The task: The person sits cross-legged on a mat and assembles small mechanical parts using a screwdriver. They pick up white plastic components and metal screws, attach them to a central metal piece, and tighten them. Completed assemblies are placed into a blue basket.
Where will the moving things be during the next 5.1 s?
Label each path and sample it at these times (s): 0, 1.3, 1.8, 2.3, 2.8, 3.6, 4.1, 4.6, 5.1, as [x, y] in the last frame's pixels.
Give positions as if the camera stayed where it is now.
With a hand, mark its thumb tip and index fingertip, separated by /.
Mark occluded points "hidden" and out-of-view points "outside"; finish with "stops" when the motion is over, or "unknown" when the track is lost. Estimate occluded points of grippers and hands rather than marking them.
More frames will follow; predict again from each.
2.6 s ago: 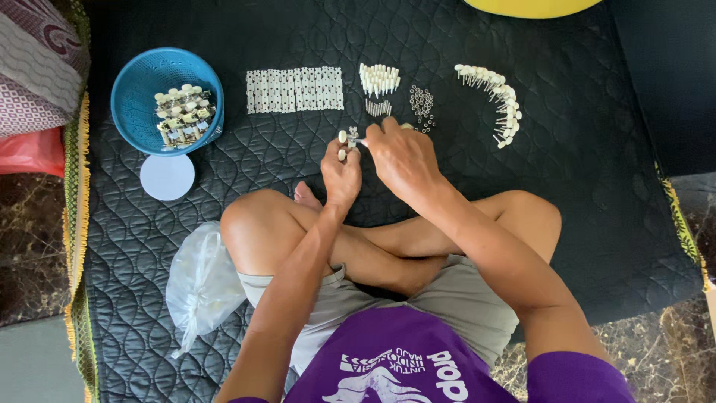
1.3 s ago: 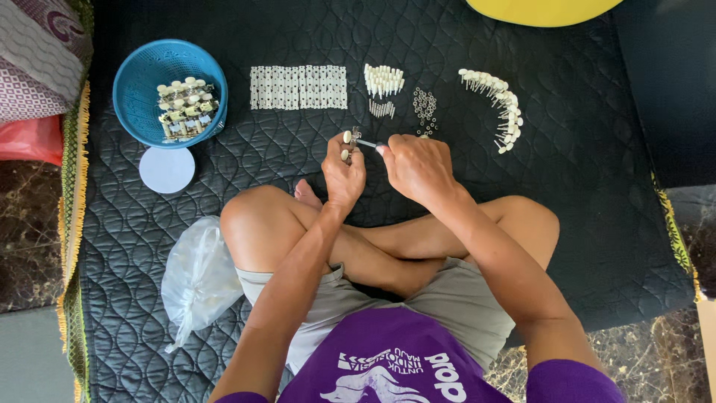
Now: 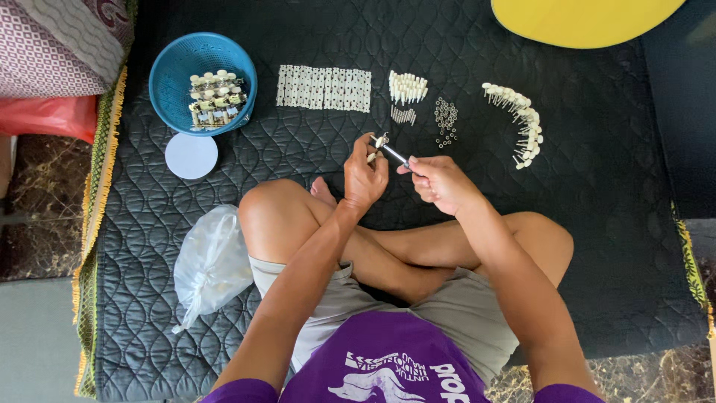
black-handled screwdriver: [398, 158] [410, 195] stops
assembled three-peg guitar tuner: [376, 150] [399, 153] [245, 102] [207, 98] stops
metal tuner base plate: [367, 92] [367, 92] [367, 92] [367, 92] [367, 92] [367, 92] [364, 104] [362, 121] [371, 140]
left hand: [377, 156]/[374, 136] [381, 145]/[375, 137] [371, 141]/[382, 140] [371, 128]/[381, 128] [369, 136]/[377, 137] [362, 148]/[362, 146] [359, 141]/[360, 139] [358, 132]/[352, 127] [370, 142]/[381, 151]
right hand: [408, 160]/[402, 171] [414, 154]/[413, 149] [260, 97]/[252, 90] [220, 91]/[211, 87] [216, 84]/[211, 73] [362, 109]/[362, 106] [367, 112]/[368, 112] [358, 135]/[361, 133] [456, 158]/[453, 148]

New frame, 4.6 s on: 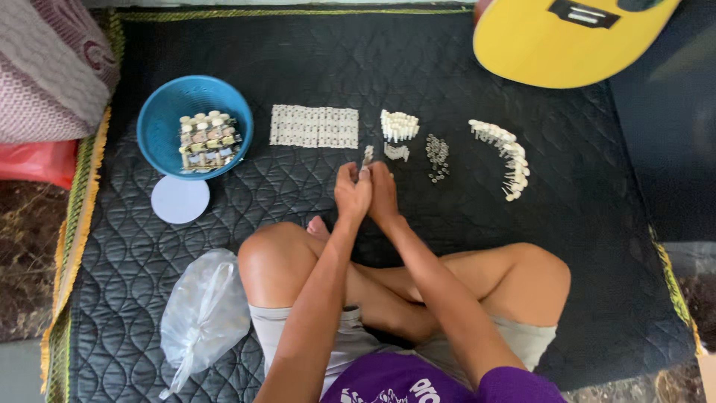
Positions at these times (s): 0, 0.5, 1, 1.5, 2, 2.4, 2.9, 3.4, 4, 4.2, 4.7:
metal tuner base plate: [367, 159] [379, 179] [383, 185] [390, 186] [390, 187] [401, 189] [409, 195] [400, 197] stops
white-knobbed tuning peg: [508, 196] [508, 196] [505, 197] [503, 199] [500, 200] [460, 198] [419, 204] [410, 204] [405, 205] stops
left hand: [363, 171]/[356, 165] [376, 180]/[387, 189] [379, 191]/[387, 193] [388, 191]/[395, 192] [383, 192]/[394, 197] [398, 195]/[407, 194] [400, 202]/[407, 208] [397, 193]/[402, 213] [396, 196]/[400, 216] [388, 196]/[396, 215] [398, 193]/[405, 211]
right hand: [363, 173]/[366, 171] [464, 195]/[461, 185] [518, 199]/[512, 196] [512, 200]/[510, 197] [502, 201]/[503, 199] [466, 205]/[461, 198] [421, 205]/[419, 199] [415, 208]/[406, 207] [407, 204]/[409, 204] [401, 209]/[406, 199] [408, 196]/[402, 214]

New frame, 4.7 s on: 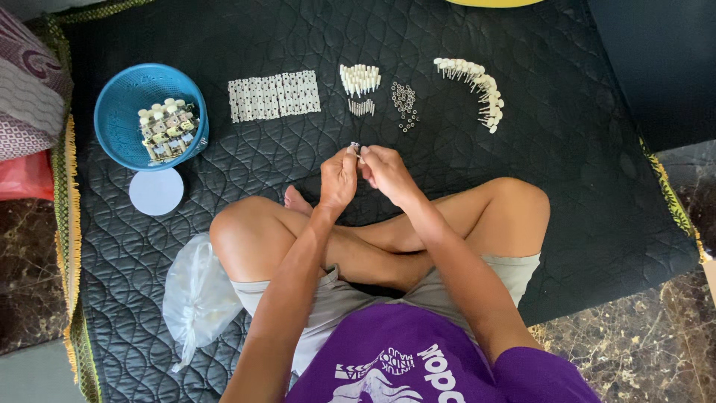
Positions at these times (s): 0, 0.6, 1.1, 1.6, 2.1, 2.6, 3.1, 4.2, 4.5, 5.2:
metal tuner base plate: [354, 150] [352, 149] [349, 135] [346, 133] [347, 136] [358, 139] [357, 141] [356, 142] stops
white-knobbed tuning peg: [359, 157] [359, 155] [358, 136] [356, 131] [358, 136] [367, 145] [366, 144] [365, 144] [366, 147] [369, 149]
small metal post: hidden hidden hidden [371, 105] [367, 127] [361, 139] [360, 139] hidden hidden hidden
small metal gear ring: hidden hidden hidden hidden hidden hidden hidden [405, 128] [400, 126] [373, 138]
left hand: [351, 147]/[363, 165] [346, 147]/[356, 167] [350, 141]/[360, 141] [350, 137]/[359, 141] [350, 141]/[356, 138] [358, 149]/[357, 143] [357, 149]/[353, 139] [357, 149]/[361, 142] stops
right hand: [364, 148]/[360, 168] [364, 150]/[361, 167] [372, 113]/[373, 99] [374, 115]/[373, 103] [370, 122]/[373, 121] [359, 134]/[360, 133] [360, 132]/[359, 135] [410, 130]/[408, 126] [405, 131]/[401, 129] [374, 140]/[372, 134]

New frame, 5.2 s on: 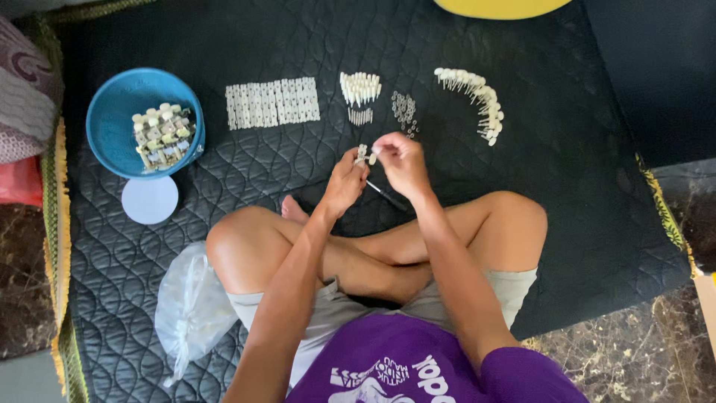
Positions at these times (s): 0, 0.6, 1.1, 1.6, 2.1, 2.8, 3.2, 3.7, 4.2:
black-handled screwdriver: [386, 195] [386, 195] [386, 195] [386, 195] [386, 195] [380, 184] [387, 145] [375, 156] [373, 157]
small metal gear ring: [375, 148] [360, 152] [361, 153] [360, 152] [361, 151] hidden hidden hidden hidden
right hand: [376, 150]/[374, 144] [364, 154]/[361, 149] [366, 154]/[362, 149] [364, 154]/[361, 148] [365, 152]/[361, 146] [379, 190]/[382, 184] [393, 152]/[389, 140] [383, 161]/[378, 158] [383, 164]/[377, 158]

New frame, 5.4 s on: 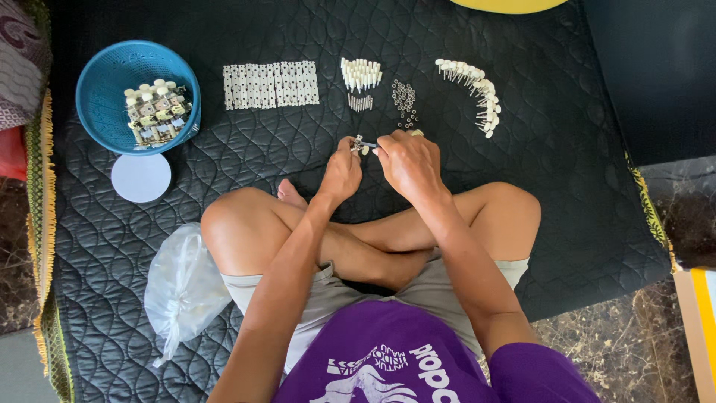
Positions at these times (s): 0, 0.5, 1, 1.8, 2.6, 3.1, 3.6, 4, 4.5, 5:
right hand: [382, 152]/[380, 149] [379, 155]/[381, 154] [383, 153]/[395, 163] [389, 154]/[394, 158] [380, 161]/[391, 142] [392, 158]/[395, 156] [383, 160]/[390, 146] [386, 161]/[389, 149] [392, 153]/[399, 158] [386, 167]/[393, 153]

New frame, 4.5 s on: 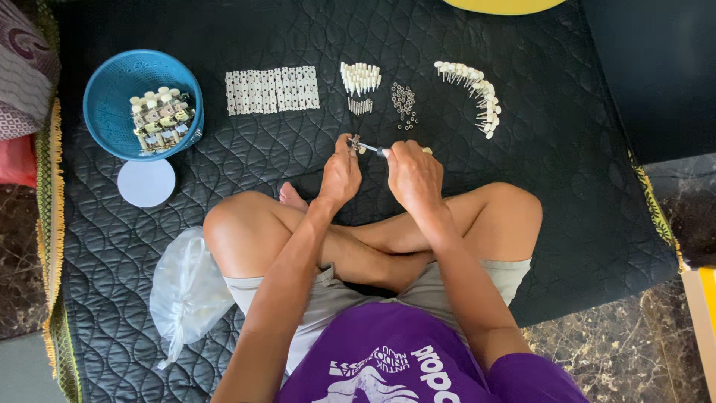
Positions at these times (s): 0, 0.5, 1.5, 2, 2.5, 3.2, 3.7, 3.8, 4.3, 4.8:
black-handled screwdriver: [378, 151] [379, 154] [380, 151] [377, 159] [381, 154] [378, 158] [386, 146] [402, 135] [382, 167] hidden
metal tuner base plate: [354, 144] [354, 146] [354, 146] [354, 146] [355, 147] [357, 148] [349, 143] [344, 138] [355, 149] [368, 173]
white-knobbed tuning peg: [360, 149] [360, 151] [360, 150] [360, 151] [362, 152] [362, 151] [357, 145] [354, 139] [364, 154] [378, 162]
left hand: [357, 152]/[351, 133] [355, 155]/[349, 134] [356, 154]/[352, 135] [354, 154]/[351, 134] [355, 157]/[352, 137] [354, 156]/[349, 131] [345, 149]/[340, 130] [345, 151]/[340, 128] [354, 160]/[360, 146] [373, 174]/[364, 164]
right hand: [390, 154]/[397, 160] [384, 168]/[391, 155] [382, 163]/[389, 150] [380, 173]/[390, 156] [388, 161]/[390, 158] [381, 169]/[387, 170] [391, 155]/[390, 150] [408, 151]/[407, 139] [381, 163]/[383, 154] [378, 161]/[377, 155]

